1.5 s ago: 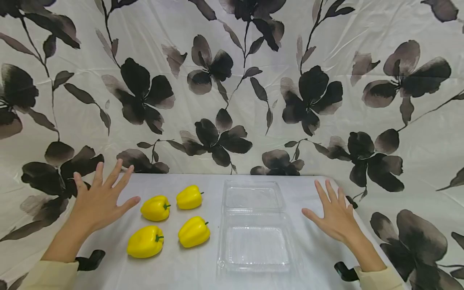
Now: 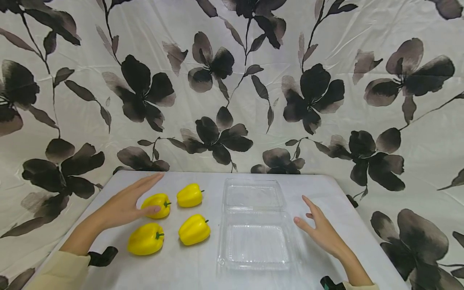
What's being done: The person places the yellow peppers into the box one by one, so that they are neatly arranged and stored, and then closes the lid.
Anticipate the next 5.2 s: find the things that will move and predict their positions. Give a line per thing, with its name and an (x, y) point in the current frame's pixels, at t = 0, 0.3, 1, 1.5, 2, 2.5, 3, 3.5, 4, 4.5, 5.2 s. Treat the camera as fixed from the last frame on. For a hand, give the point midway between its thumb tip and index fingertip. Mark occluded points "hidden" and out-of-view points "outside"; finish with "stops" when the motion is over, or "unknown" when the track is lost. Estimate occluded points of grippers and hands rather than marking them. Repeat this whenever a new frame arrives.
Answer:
left hand: (158, 190) (155, 197) (149, 214) (148, 221) (147, 226) (146, 229) (146, 234) stops
right hand: (292, 205) (289, 208) (287, 220) (287, 227) (287, 231) (286, 235) (286, 237) stops

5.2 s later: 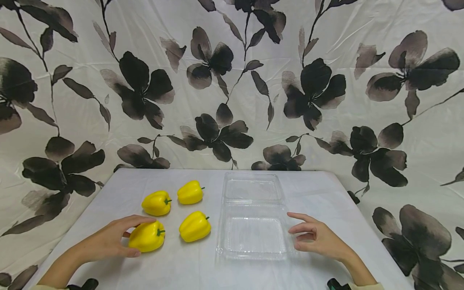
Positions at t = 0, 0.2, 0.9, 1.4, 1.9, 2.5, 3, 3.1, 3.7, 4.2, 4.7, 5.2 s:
yellow bell pepper: (147, 237) (147, 237) (148, 236) (149, 235) (149, 227) (166, 214) (185, 207) (190, 205) (215, 202) (232, 206) (237, 211) (238, 215)
left hand: (145, 234) (145, 233) (147, 232) (148, 235) (147, 225) (163, 212) (182, 204) (187, 203) (213, 202) (228, 205) (234, 210) (235, 213)

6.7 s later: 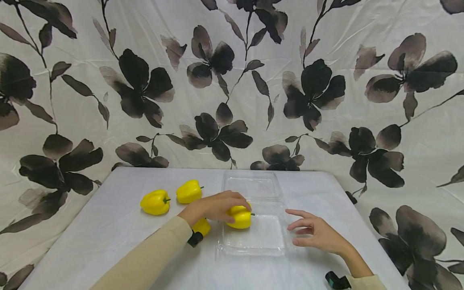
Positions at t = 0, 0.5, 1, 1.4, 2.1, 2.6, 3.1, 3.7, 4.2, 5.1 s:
left hand: (235, 215) (234, 214) (233, 214) (229, 207) (180, 193) (158, 197) (156, 200) stops

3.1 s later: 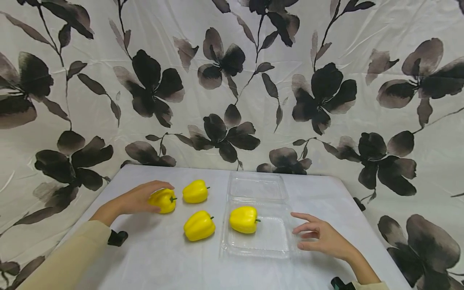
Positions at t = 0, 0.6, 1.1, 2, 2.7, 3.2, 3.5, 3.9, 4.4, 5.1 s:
yellow bell pepper: (163, 201) (164, 202) (163, 205) (163, 205) (166, 199) (182, 197) (193, 197) (205, 202) (219, 209) (243, 226)
left hand: (163, 199) (162, 201) (160, 201) (161, 201) (165, 197) (180, 195) (190, 195) (203, 200) (217, 206) (240, 219)

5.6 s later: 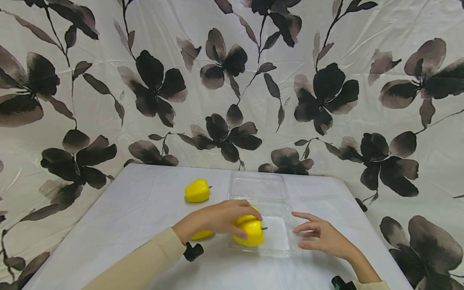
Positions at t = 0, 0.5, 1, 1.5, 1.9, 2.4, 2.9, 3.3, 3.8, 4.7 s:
yellow bell pepper: (249, 233) (249, 234) (248, 234) (246, 238) (245, 238) (244, 241) (245, 241) (244, 240) stops
left hand: (247, 227) (247, 227) (246, 228) (245, 232) (243, 235) (243, 239) (243, 242) (242, 240) (243, 241) (241, 235)

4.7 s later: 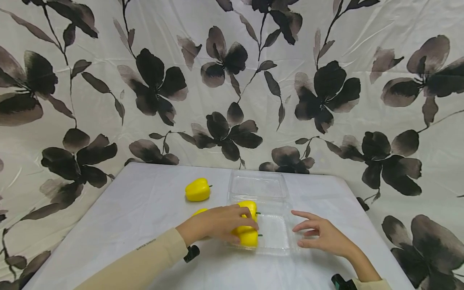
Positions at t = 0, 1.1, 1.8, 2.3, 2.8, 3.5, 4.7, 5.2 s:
yellow bell pepper: (198, 190) (198, 190) (200, 190) (201, 189) (201, 189) (216, 187) (276, 201) (280, 208)
left hand: (241, 234) (215, 188) (198, 187) (198, 187) (198, 188) (210, 186) (269, 202) (274, 209)

